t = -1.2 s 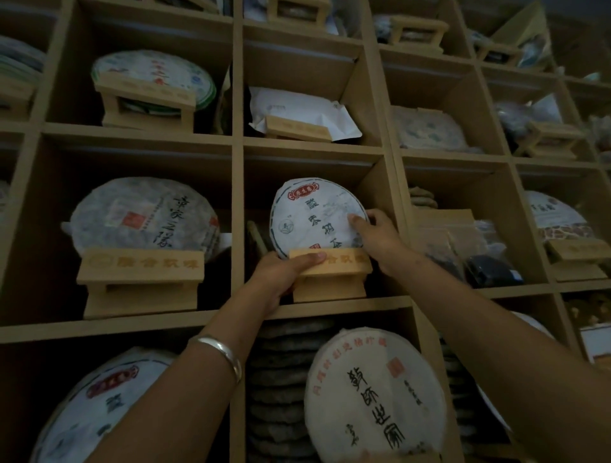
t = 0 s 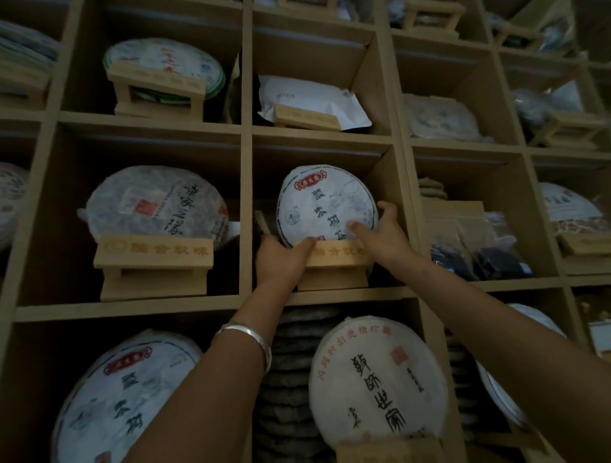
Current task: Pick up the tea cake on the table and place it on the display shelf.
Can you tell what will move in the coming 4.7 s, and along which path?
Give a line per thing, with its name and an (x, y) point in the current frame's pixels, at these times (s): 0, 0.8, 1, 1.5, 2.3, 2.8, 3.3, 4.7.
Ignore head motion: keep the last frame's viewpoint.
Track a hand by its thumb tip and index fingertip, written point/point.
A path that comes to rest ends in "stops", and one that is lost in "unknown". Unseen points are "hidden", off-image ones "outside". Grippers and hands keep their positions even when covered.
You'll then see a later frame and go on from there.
left hand: (313, 235)/(284, 233) (315, 240)/(287, 235) (320, 239)/(304, 238) (321, 236)/(300, 238) (306, 228)/(273, 223) (309, 177)/(301, 159) (300, 190)/(292, 181) (303, 211)/(295, 192)
right hand: (351, 219)/(381, 200) (358, 215)/(358, 210) (362, 217)/(365, 212) (360, 218)/(366, 217) (361, 209)/(382, 211) (357, 217)/(372, 213) (353, 225)/(358, 231) (359, 225)/(369, 207)

